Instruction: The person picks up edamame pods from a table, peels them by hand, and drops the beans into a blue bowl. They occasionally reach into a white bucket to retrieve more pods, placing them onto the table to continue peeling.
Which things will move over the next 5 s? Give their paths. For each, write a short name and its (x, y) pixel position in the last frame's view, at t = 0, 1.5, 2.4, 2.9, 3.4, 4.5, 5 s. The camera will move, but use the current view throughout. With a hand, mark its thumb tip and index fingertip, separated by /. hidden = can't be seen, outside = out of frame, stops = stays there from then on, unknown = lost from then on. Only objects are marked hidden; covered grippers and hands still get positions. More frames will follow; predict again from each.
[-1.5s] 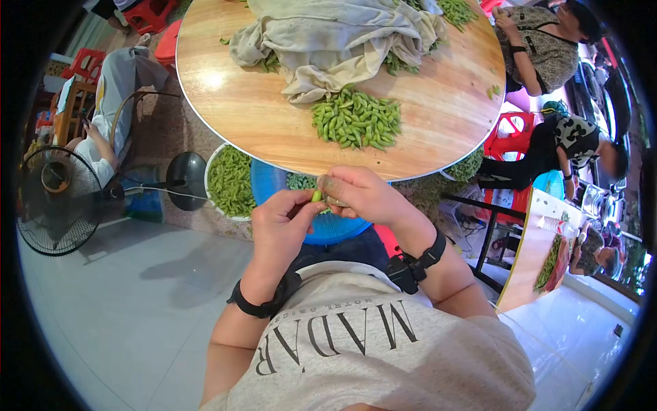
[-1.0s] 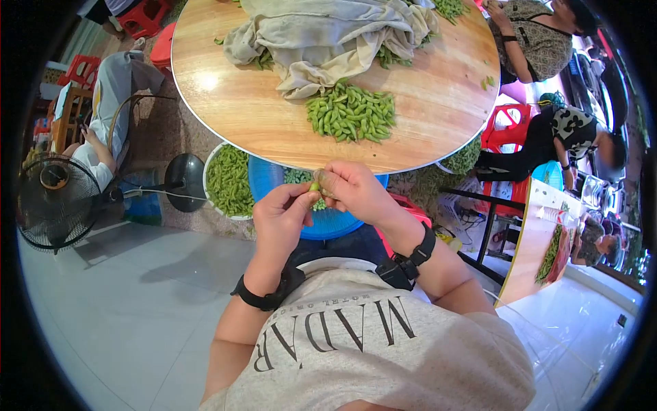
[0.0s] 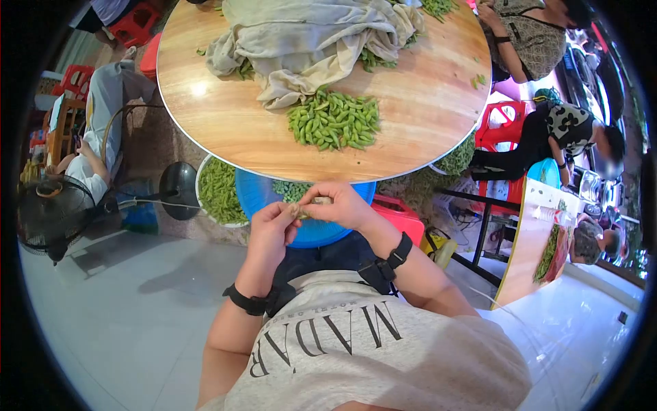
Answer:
green edamame pod: hidden (320, 164) (284, 191) (294, 209) (300, 207) hidden hidden
left hand: (293, 206)/(296, 212) (317, 179)/(313, 172) (272, 191)/(278, 197) (289, 203)/(294, 208) (295, 210)/(293, 205) (232, 196)/(228, 188) (306, 159)/(306, 147)
right hand: (304, 211)/(307, 209) (333, 146)/(330, 176) (290, 187)/(296, 202) (298, 208)/(299, 202) (311, 206)/(309, 200) (309, 139)/(304, 135) (317, 158)/(315, 160)

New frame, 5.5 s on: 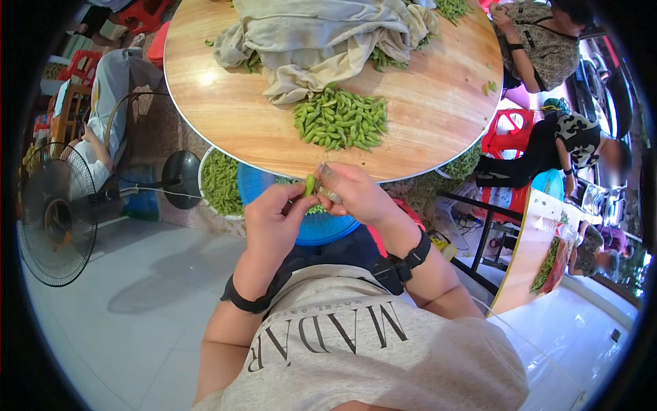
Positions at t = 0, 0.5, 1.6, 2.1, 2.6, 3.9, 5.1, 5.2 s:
green edamame pod: (310, 185) (295, 198) (304, 198) (308, 207) (316, 212) (303, 202) (252, 197) hidden
left hand: (311, 199)/(303, 188) (297, 211)/(289, 202) (300, 203)/(302, 199) (303, 209)/(302, 213) (316, 216)/(313, 215) (299, 200)/(302, 198) (251, 203)/(253, 198) (233, 202)/(227, 193)
right hand: (322, 164)/(321, 194) (304, 185)/(308, 207) (311, 195)/(313, 200) (311, 210)/(317, 212) (316, 206)/(316, 204) (306, 196)/(308, 200) (312, 191)/(313, 189) (324, 164)/(327, 164)

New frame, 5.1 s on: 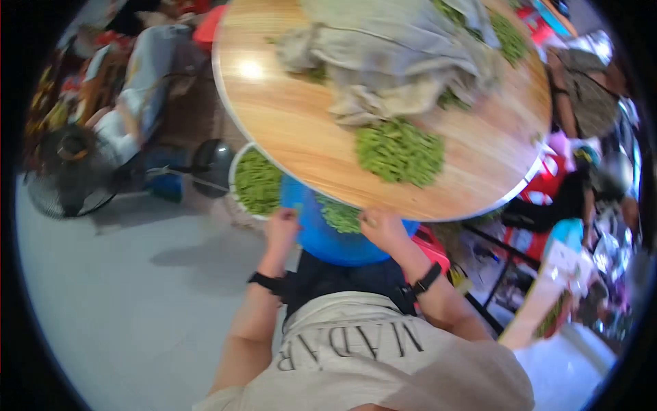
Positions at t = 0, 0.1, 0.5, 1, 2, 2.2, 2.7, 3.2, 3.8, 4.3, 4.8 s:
green edamame pod: hidden hidden (400, 169) (388, 232) (386, 246) (382, 247) (362, 239) (353, 253) (348, 247) hidden hidden
left hand: (293, 219)/(295, 214) (273, 213)/(268, 201) (320, 211)/(317, 198) (383, 233)/(383, 234) (383, 254)/(381, 247) (379, 256)/(377, 249) (358, 235)/(361, 239) (354, 253)/(355, 255) (349, 246)/(349, 232) (277, 204)/(277, 196) (394, 217)/(395, 210)
right hand: (363, 223)/(364, 220) (380, 198)/(382, 197) (399, 174)/(401, 167) (399, 230)/(397, 222) (397, 233)/(391, 254) (389, 236)/(386, 255) (374, 237)/(371, 246) (360, 252)/(359, 248) (355, 250)/(355, 248) (398, 172)/(403, 171) (406, 202)/(397, 202)

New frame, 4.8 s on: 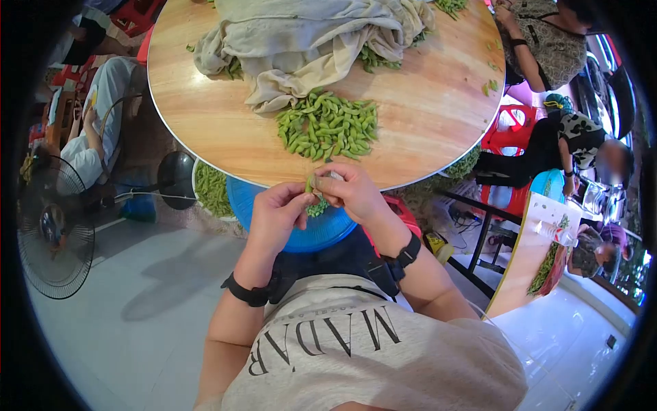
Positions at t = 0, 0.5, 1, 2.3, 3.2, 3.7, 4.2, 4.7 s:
green edamame pod: (309, 188) (305, 207) (293, 218) (280, 228) (285, 218) hidden hidden hidden
green edamame pod: hidden hidden hidden hidden hidden hidden (310, 169) (292, 198)
left hand: (309, 195)/(312, 188) (302, 218)/(298, 210) (291, 228)/(287, 221) (273, 229)/(277, 230) (278, 221)/(279, 215) (234, 202)/(231, 194) (313, 173)/(314, 160) (293, 209)/(291, 194)
right hand: (319, 177)/(313, 179) (317, 190)/(314, 217) (298, 205)/(301, 225) (288, 221)/(288, 220) (298, 220)/(297, 214) (346, 132)/(352, 130) (326, 166)/(320, 179) (299, 181)/(300, 207)

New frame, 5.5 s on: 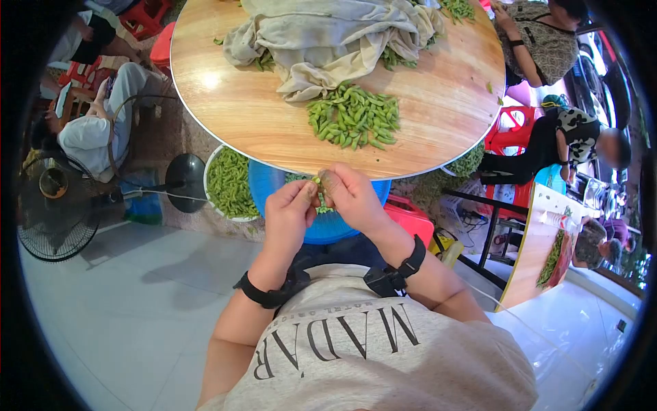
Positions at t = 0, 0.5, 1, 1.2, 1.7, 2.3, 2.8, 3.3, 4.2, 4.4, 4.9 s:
green edamame pod: (317, 183) (315, 206) (321, 206) (326, 201) hidden hidden hidden hidden hidden hidden hidden
green edamame pod: hidden hidden hidden hidden hidden (353, 168) (348, 182) (335, 186) (315, 205) (313, 208) hidden
left hand: (310, 184)/(318, 192) (310, 198)/(312, 208) (320, 196)/(317, 206) (322, 194)/(321, 202) (256, 188)/(248, 177) (354, 183)/(349, 173) (350, 194)/(346, 181) (337, 197)/(334, 187) (312, 202)/(316, 214) (306, 206)/(305, 213) (288, 186)/(283, 180)
right hand: (325, 177)/(325, 190) (321, 204)/(322, 198) (327, 209)/(328, 200) (334, 200)/(334, 197) (343, 129)/(348, 128) (373, 147)/(362, 169) (358, 164)/(352, 188) (342, 172)/(339, 192) (321, 210)/(320, 203) (324, 209)/(323, 205) (375, 142)/(378, 135)

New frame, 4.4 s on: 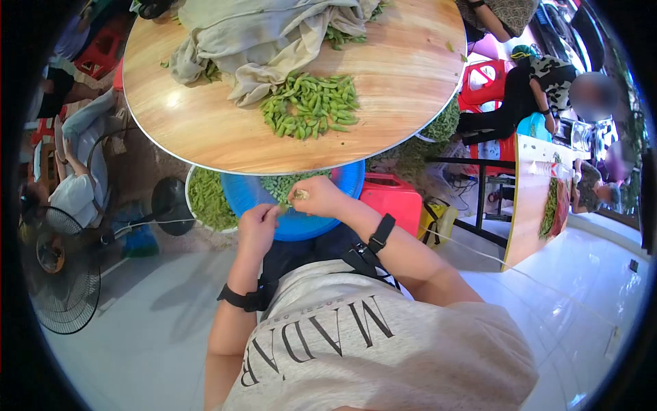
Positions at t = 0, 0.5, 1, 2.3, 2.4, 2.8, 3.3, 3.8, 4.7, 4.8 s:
green edamame pod: hidden (332, 121) (311, 159) (301, 187) (299, 187) (286, 218) (285, 217) hidden hidden hidden
left hand: (275, 207)/(277, 214) (255, 191)/(250, 186) (311, 163)/(310, 158) (292, 187)/(292, 194) (291, 192)/(290, 198) (281, 213)/(283, 218) (282, 214)/(285, 215) (225, 197)/(218, 192) (324, 172)/(314, 166) (324, 174)/(313, 168)
right hand: (294, 206)/(294, 202) (335, 126)/(337, 119) (328, 134)/(324, 157) (310, 183)/(315, 199) (306, 193)/(314, 202) (294, 219)/(298, 215) (293, 216)/(291, 214) (334, 134)/(342, 131) (329, 142)/(334, 169) (327, 144)/(334, 171)

